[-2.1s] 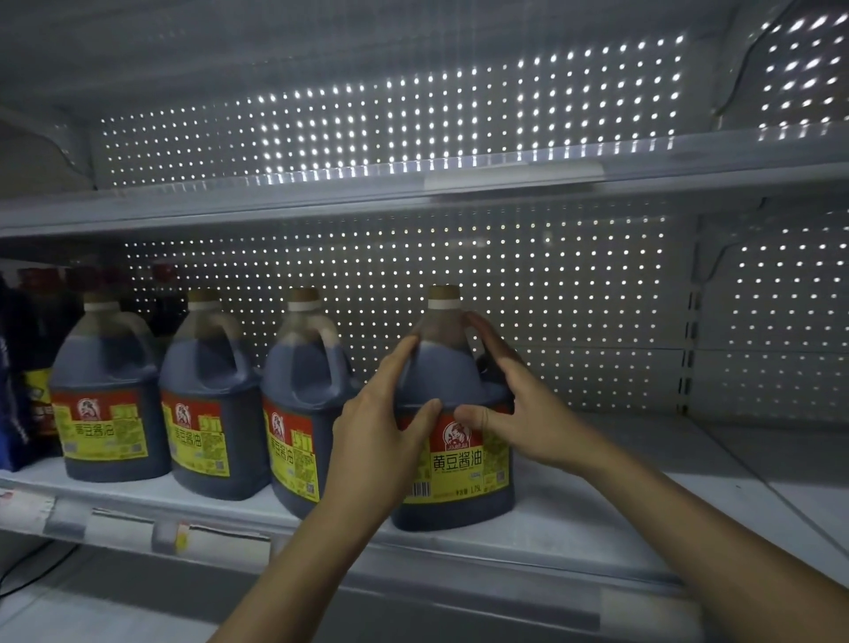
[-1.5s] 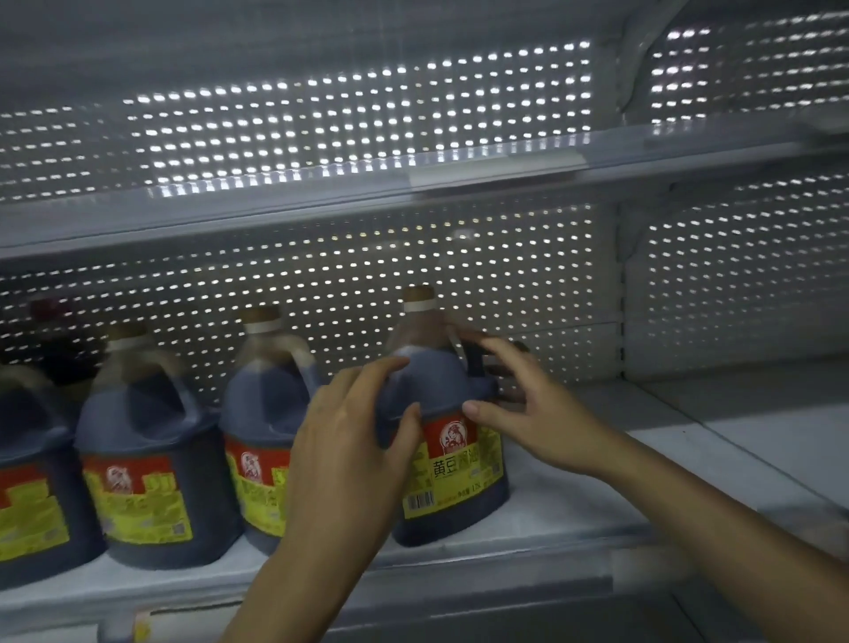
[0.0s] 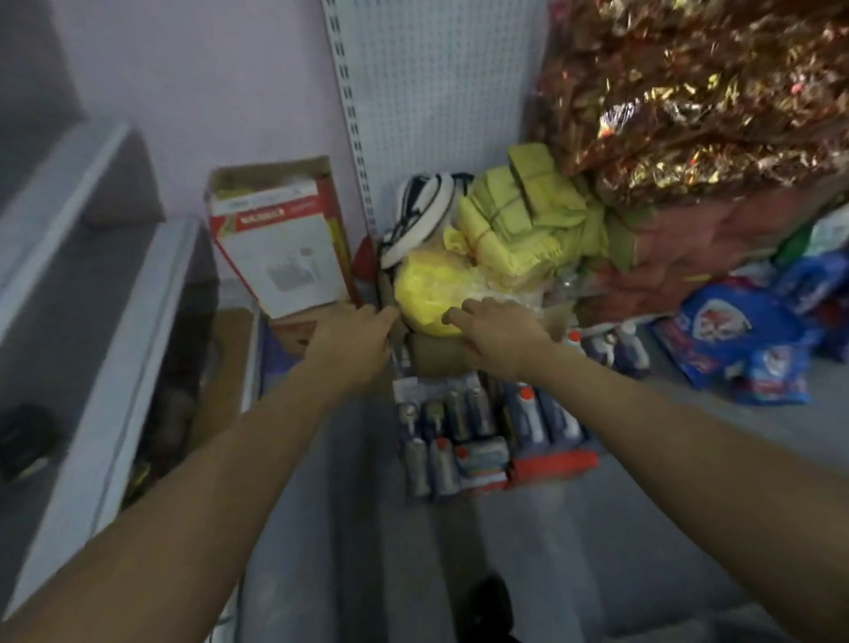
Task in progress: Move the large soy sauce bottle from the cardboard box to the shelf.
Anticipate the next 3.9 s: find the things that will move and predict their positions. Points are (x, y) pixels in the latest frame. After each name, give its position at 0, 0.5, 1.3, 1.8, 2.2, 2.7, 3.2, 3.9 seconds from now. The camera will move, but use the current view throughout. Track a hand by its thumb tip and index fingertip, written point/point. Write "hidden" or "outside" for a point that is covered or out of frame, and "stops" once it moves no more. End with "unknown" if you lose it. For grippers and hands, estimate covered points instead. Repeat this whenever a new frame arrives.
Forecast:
tapered soy sauce jug with gold cap: (409, 420) (409, 420) (405, 421) (384, 382) (349, 210) hidden hidden hidden
left hand: (384, 336)/(390, 313) (376, 381)/(389, 366) (393, 424)/(417, 408) (375, 397)/(377, 374) (347, 224)/(333, 187) unknown
right hand: (460, 339)/(450, 313) (432, 403)/(432, 393) (408, 431)/(414, 434) (399, 376)/(401, 381) (356, 231)/(390, 160) unknown

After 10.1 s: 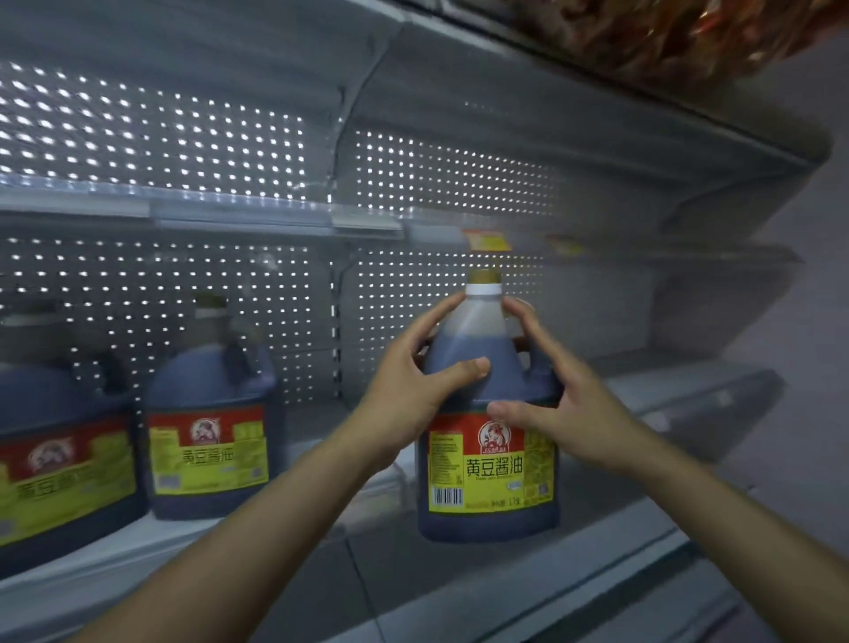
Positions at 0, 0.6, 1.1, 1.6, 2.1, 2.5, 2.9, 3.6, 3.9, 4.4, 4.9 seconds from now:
tapered soy sauce jug with gold cap: (488, 418) (378, 384) (347, 393) (343, 394) (335, 390) stops
left hand: (484, 363)/(465, 293) (375, 345)/(362, 307) (356, 348)/(342, 323) (342, 354)/(333, 314) (414, 387)/(424, 348) (682, 568)/(695, 543) outside outside outside outside outside
right hand: (492, 407)/(507, 300) (382, 377)/(394, 300) (354, 381)/(354, 310) (350, 383)/(355, 311) (406, 396)/(401, 365) (745, 617)/(736, 585) unknown

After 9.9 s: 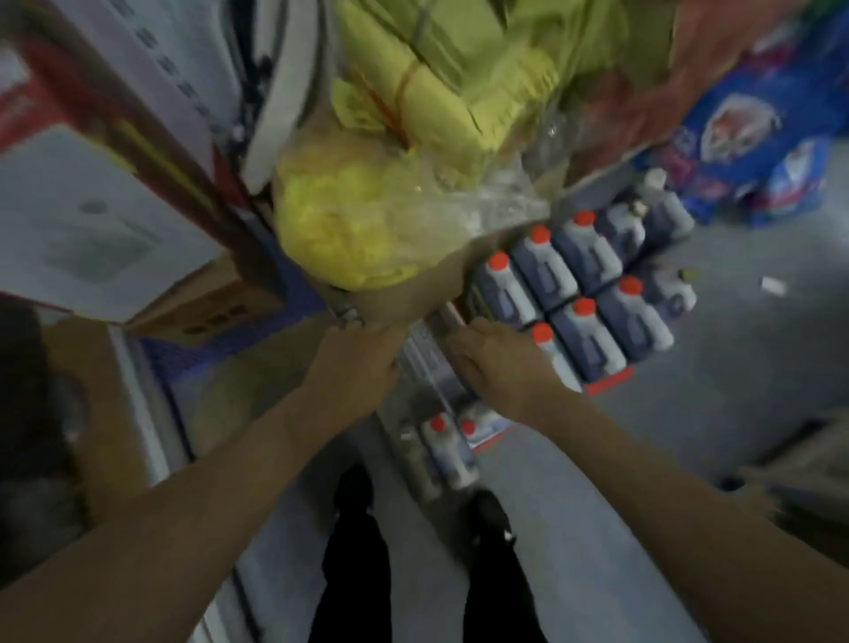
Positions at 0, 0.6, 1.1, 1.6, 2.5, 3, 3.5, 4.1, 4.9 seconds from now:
rectangular soy sauce jug with gold cap: hidden (470, 364) (461, 359) (456, 322) hidden hidden hidden hidden hidden
left hand: (397, 357)/(399, 337) (445, 353)/(477, 328) (443, 365)/(456, 325) (432, 340)/(424, 291) unknown
right hand: (461, 356)/(451, 346) (477, 407)/(486, 393) (476, 375)/(480, 361) (496, 311)/(489, 305) unknown

